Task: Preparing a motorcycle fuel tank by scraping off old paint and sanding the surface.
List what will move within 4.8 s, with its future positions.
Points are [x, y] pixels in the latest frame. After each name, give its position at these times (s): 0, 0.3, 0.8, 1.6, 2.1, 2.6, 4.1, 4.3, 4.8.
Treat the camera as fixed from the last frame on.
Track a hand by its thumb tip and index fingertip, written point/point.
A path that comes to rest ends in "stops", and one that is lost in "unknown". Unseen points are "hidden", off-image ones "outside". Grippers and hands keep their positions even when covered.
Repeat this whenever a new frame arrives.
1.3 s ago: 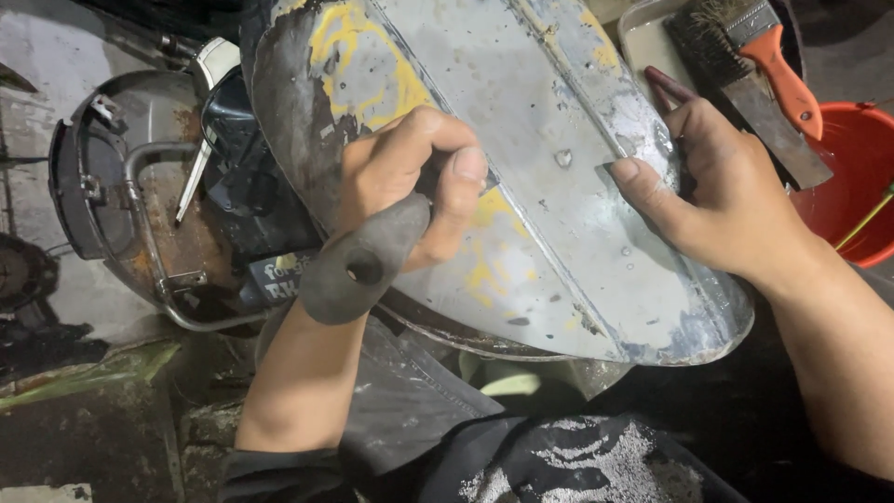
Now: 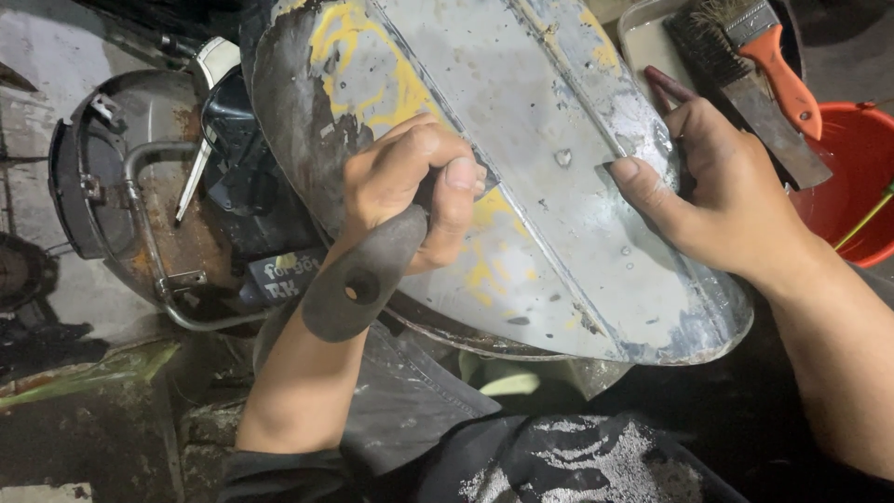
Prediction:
dark-handled paint scraper: [391, 245] [394, 249] [388, 264] [603, 253] [792, 19] [695, 115] hidden hidden hidden
folded maroon sandpaper: [669, 88] [669, 88] [669, 88] [669, 88] [669, 88] [669, 88] [611, 125] [609, 162] [559, 115]
left hand: [463, 162]/[467, 184] [463, 164]/[468, 186] [450, 182]/[463, 187] [506, 123]/[580, 163] [561, 127]/[505, 157] [541, 114]/[500, 121] [601, 173]/[639, 132] [599, 161]/[629, 150] [535, 101]/[567, 102]
right hand: [619, 173]/[666, 159] [620, 174]/[665, 158] [622, 171]/[664, 158] [557, 320]/[588, 248] [803, 47]/[818, 72] [726, 148]/[740, 133] [626, 104]/[665, 103] [604, 177]/[621, 142] [679, 123]/[635, 99]

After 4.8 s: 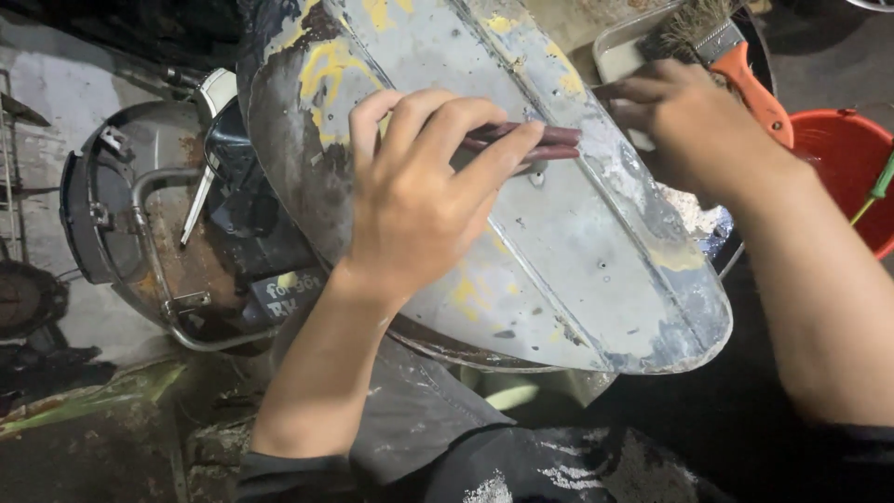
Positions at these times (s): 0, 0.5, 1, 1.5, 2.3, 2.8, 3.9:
folded maroon sandpaper: [522, 141] [508, 156] [512, 164] [506, 157] [486, 140] [470, 111] [543, 82]
left hand: [503, 128]/[530, 128] [498, 140]/[530, 146] [490, 148]/[531, 154] [500, 139]/[529, 147] [530, 183]/[512, 155] [507, 134]/[505, 122] [535, 102]/[573, 139]
right hand: [654, 137]/[612, 115] [640, 162]/[593, 105] [620, 79]/[601, 49] outside [691, 194]/[640, 140] [654, 158]/[658, 92] [582, 275]/[634, 202]

